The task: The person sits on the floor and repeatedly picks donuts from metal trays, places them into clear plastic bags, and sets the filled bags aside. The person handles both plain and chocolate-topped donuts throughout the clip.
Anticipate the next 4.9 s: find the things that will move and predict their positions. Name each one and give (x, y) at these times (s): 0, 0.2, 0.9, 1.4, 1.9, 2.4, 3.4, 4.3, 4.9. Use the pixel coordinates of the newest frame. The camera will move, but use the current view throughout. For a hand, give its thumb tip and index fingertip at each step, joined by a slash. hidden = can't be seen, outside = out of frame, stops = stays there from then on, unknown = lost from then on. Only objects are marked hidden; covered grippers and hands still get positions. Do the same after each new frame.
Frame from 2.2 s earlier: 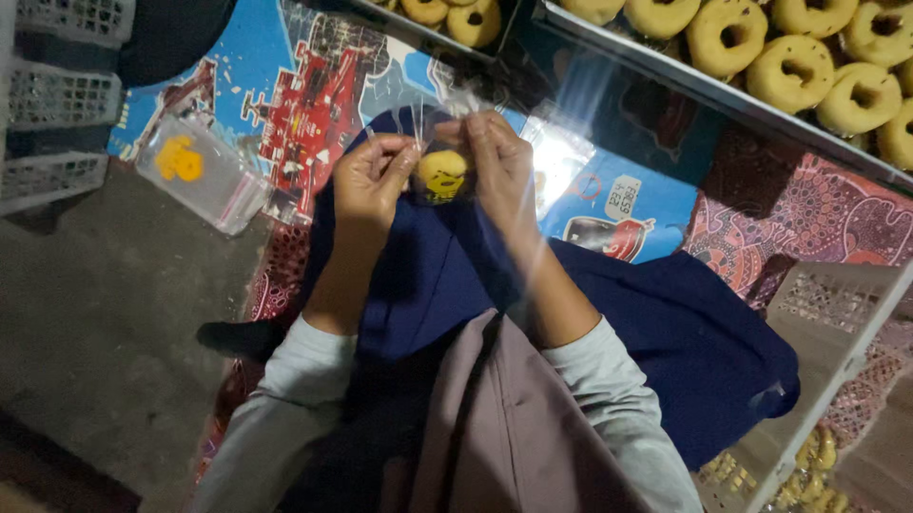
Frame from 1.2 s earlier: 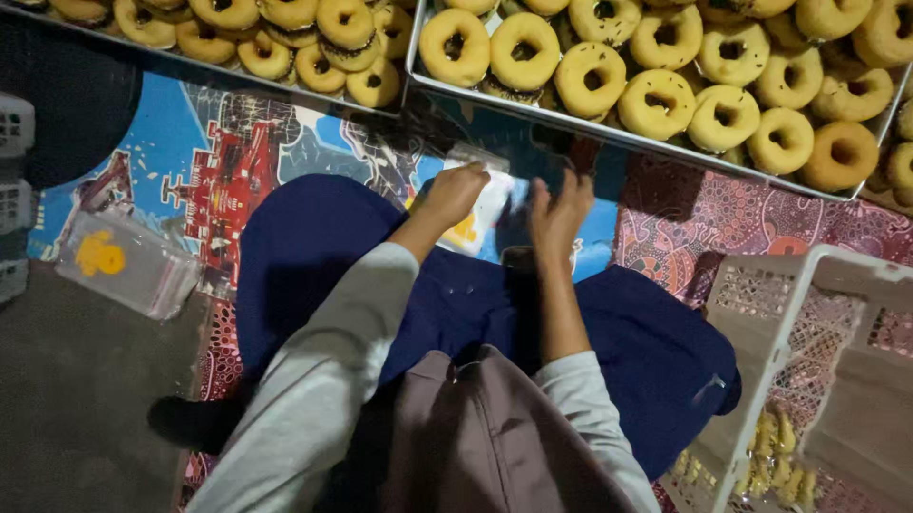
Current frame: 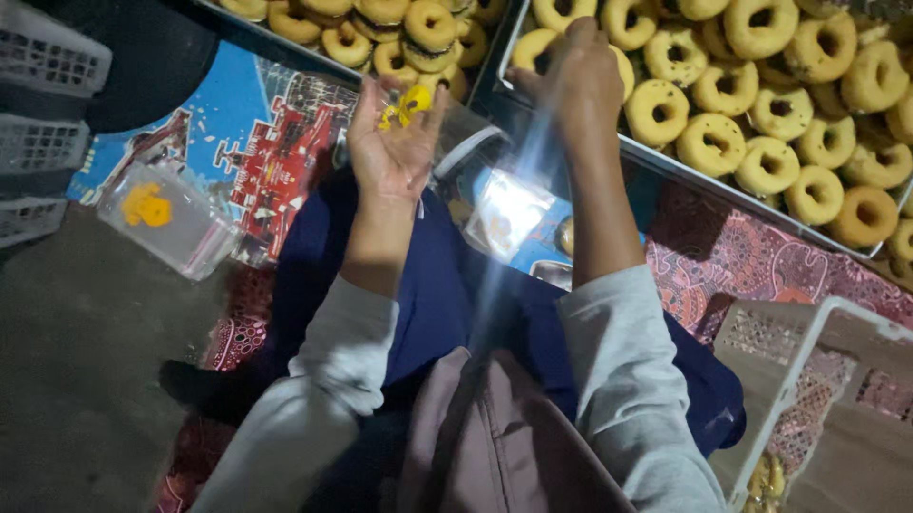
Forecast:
chocolate sprinkle donut: (539, 54) (566, 82) (489, 139) (382, 282) (399, 269) (394, 280) (582, 239) stops
clear plastic bag with yellow logo: (421, 117) (413, 113) (486, 131) (384, 284) (402, 259) (393, 274) (580, 237) (587, 243) (587, 243)
clear plastic bag with yellow logo: (508, 214) (508, 214) (508, 214) (508, 214) (508, 214) (508, 214) (521, 218) (557, 160) (458, 107)
left hand: (363, 91)/(385, 87) (353, 92)/(388, 83) (502, 230)/(461, 152) (363, 244)/(375, 242) (373, 247)/(381, 237) (337, 230)/(374, 234) (519, 202)/(529, 196) (548, 215)/(530, 182) (405, 79)/(443, 80)
right hand: (518, 73)/(571, 37) (548, 100)/(596, 50) (483, 177)/(524, 119) (397, 256)/(390, 252) (422, 222)/(425, 196) (423, 247)/(395, 240) (602, 214)/(615, 220) (544, 203)/(562, 164) (597, 101)/(603, 45)

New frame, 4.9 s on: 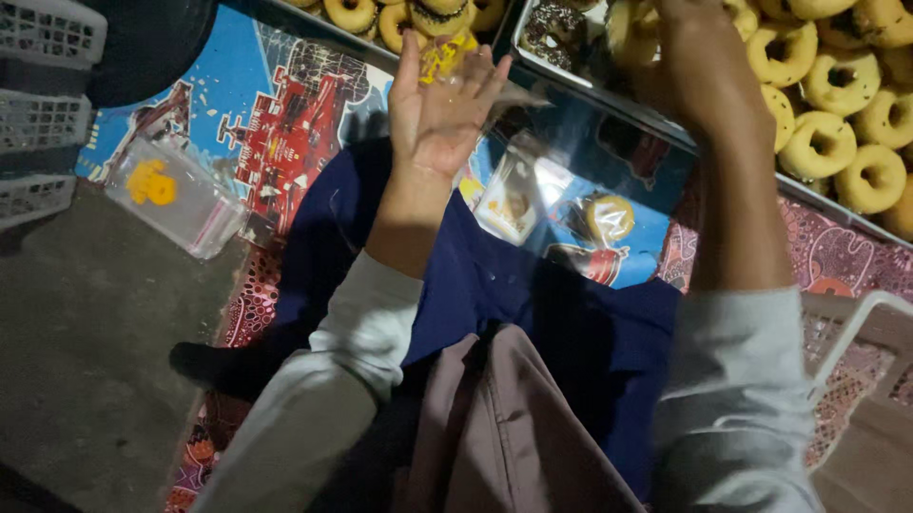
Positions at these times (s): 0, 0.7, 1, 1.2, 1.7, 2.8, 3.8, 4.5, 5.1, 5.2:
donut in clear plastic bag: hidden hidden hidden hidden hidden hidden (602, 224) (856, 454) hidden hidden
chocolate sprinkle donut: (608, 218) (608, 218) (608, 218) (608, 218) (608, 218) (608, 218) (617, 214) (881, 448) hidden hidden
chocolate sprinkle donut: (635, 36) (522, 93) (452, 147) (396, 244) (401, 266) (392, 257) (618, 207) (884, 444) hidden hidden
clear plastic bag with yellow logo: (608, 218) (608, 218) (608, 218) (608, 218) (608, 218) (608, 218) (616, 214) (880, 448) hidden hidden
clear plastic bag with yellow logo: (464, 74) (518, 88) (445, 153) (385, 258) (381, 280) (387, 249) (625, 206) (885, 445) hidden hidden
clear plastic bag with yellow logo: (516, 197) (516, 197) (516, 197) (516, 197) (516, 197) (516, 197) (516, 197) (518, 202) (622, 216) (666, 237)
left hand: (406, 39)/(450, 40) (540, 130)/(553, 86) (482, 228)/(487, 190) (368, 222)/(387, 209) (391, 234)/(400, 221) (357, 221)/(366, 226) (608, 206)/(587, 200) (510, 184)/(529, 163) (591, 220)/(604, 216) (620, 237)/(639, 234)
right hand: (627, 65)/outside (513, 142)/(564, 78) (484, 192)/(484, 140) (428, 237)/(428, 221) (405, 242)/(383, 202) (406, 209)/(406, 215) (623, 210)/(645, 204) (884, 445)/outside (844, 352)/(888, 334) (696, 274)/(770, 241)

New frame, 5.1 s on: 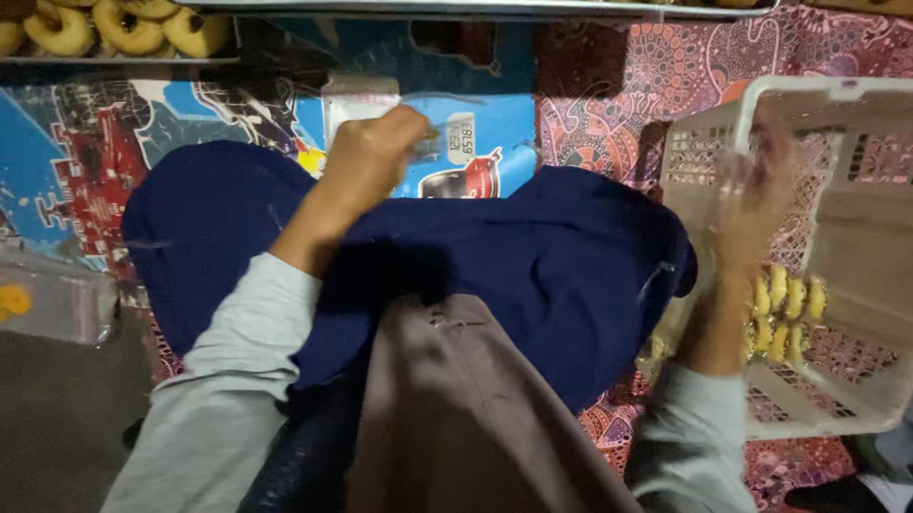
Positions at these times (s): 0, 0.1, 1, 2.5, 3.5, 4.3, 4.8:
chocolate sprinkle donut: outside outside outside (263, 65) (216, 289) (150, 253) (206, 237)
clear plastic bag with yellow logo: (435, 125) (473, 131) (307, 66) (193, 69) (191, 284) (141, 255) (202, 239)
left hand: (410, 145)/(418, 135) (433, 153)/(446, 141) (256, 5)/outside (356, 206)/(330, 165) (161, 280)/(178, 261) (110, 276)/(135, 277) (185, 269)/(183, 281)
right hand: (726, 156)/(763, 114) (534, 152)/(585, 77) (394, 90)/(385, 67) (272, 119)/(258, 28) (175, 223)/(109, 193) (169, 226)/(174, 232) (258, 211)/(262, 210)

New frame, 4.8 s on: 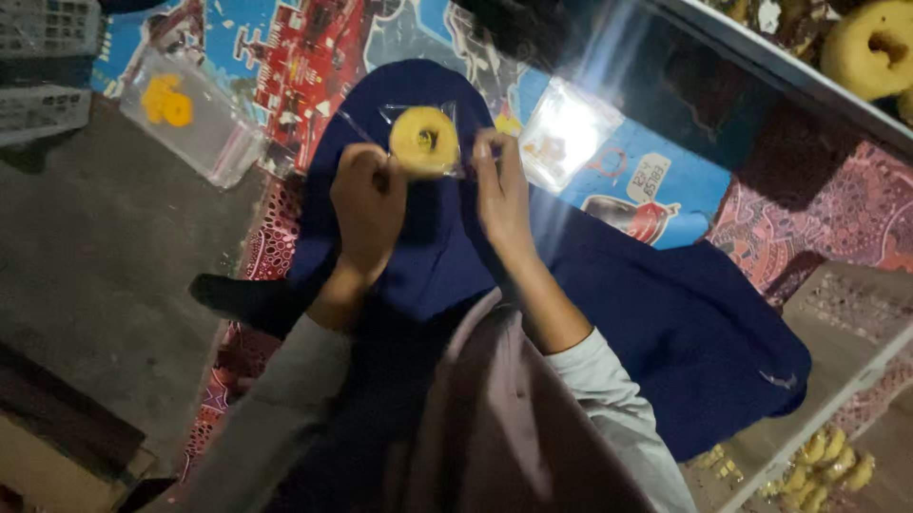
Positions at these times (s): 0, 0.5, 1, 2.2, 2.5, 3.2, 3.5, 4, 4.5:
chocolate sprinkle donut: (424, 140) (642, 145) hidden (627, 163) stops
chocolate sprinkle donut: (873, 50) (873, 50) (873, 50) (758, 130) (649, 77) (487, 117) (427, 210) (428, 183) (458, 176)
clear plastic bag with yellow logo: (424, 140) (643, 144) hidden (627, 163) stops
clear plastic bag with yellow logo: (565, 134) (575, 121) (621, 88) (625, 21) (650, 58) (482, 115) (432, 210) (429, 162) (458, 166)
left hand: (397, 158)/(388, 167) (582, 95)/(598, 85) (641, 103)/(651, 33) outside outside (526, 194)/(538, 170) (412, 158)/(425, 153) (409, 156)/(422, 128) (415, 135)/(424, 144)
right hand: (479, 143)/(475, 142) (673, 139)/(684, 132) (646, 93)/(649, 89) (769, 164)/(831, 94) (632, 119)/(705, 70) (538, 168)/(540, 120) (443, 189)/(454, 191) (506, 134)/(510, 95) (495, 130)/(477, 134)

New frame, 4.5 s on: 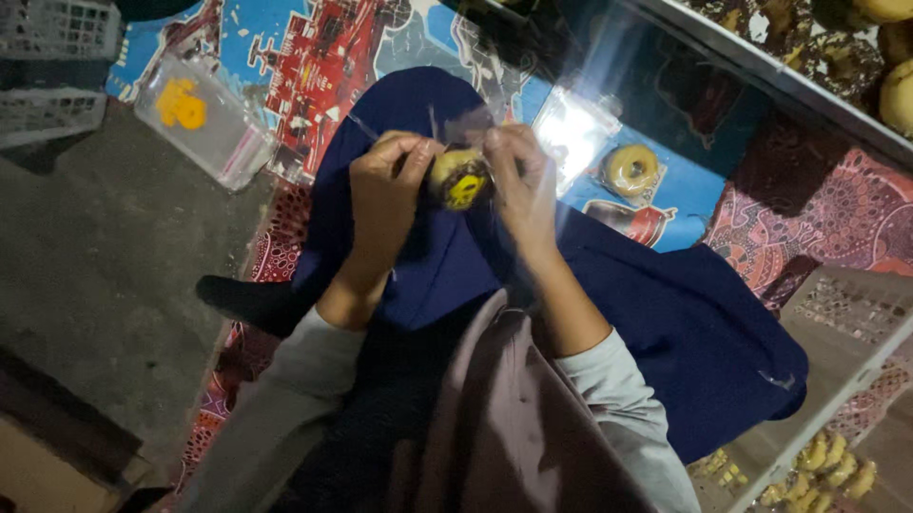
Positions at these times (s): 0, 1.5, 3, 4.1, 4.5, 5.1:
chocolate sprinkle donut: (461, 180) (630, 168) stops
chocolate sprinkle donut: (900, 97) (900, 97) (670, 115) (447, 211) (457, 173) (418, 145)
clear plastic bag with yellow logo: (461, 170) (628, 168) stops
clear plastic bag with yellow logo: (571, 137) (655, 75) (674, 76) (446, 208) (460, 162) (418, 145)
left hand: (419, 139)/(428, 148) (643, 55)/outside (625, 9)/outside (432, 172)/(438, 172) (442, 194)/(438, 155) (391, 148)/(387, 176)
right hand: (498, 135)/(480, 139) (693, 114)/(718, 82) (671, 154)/(753, 103) (452, 197)/(433, 150) (459, 217)/(473, 156) (464, 156)/(464, 171)

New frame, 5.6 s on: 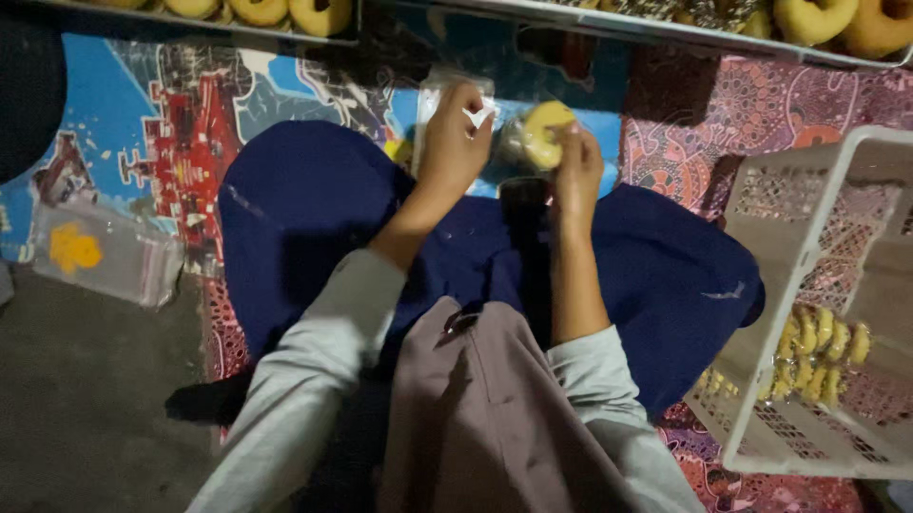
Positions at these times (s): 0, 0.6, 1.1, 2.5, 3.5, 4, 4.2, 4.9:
chocolate sprinkle donut: (531, 144) (500, 156) (876, 332) hidden hidden hidden hidden hidden
chocolate sprinkle donut: (499, 156) (506, 148) (886, 323) hidden hidden hidden hidden hidden
chocolate sprinkle donut: (546, 134) (506, 141) (891, 316) hidden hidden hidden hidden hidden
chocolate sprinkle donut: (816, 16) (816, 16) (816, 16) (816, 16) (609, 120) (471, 108) (350, 196) hidden
clear plastic bag with yellow logo: (525, 144) (500, 156) (876, 332) hidden hidden hidden hidden hidden
clear plastic bag with yellow logo: (498, 156) (506, 148) (886, 323) hidden hidden hidden hidden hidden
clear plastic bag with yellow logo: (542, 134) (506, 141) (891, 316) hidden hidden hidden hidden hidden
clear plastic bag with yellow logo: (445, 107) (445, 107) (445, 107) (486, 105) (502, 38) (463, 102) (342, 200) (307, 272)
left hand: (495, 127)/(480, 111) (463, 154)/(464, 144) (392, 117)/(389, 93) (480, 86)/(472, 53) outside (515, 245)/(489, 143) (395, 234)/(391, 221) (290, 263)/(302, 250)
right hand: (574, 138)/(557, 142) (503, 140)/(531, 138) (770, 267)/(780, 249) (530, 129)/(537, 86) (621, 150)/(659, 81) (493, 153)/(509, 93) (404, 214)/(393, 187) (310, 234)/(276, 199)

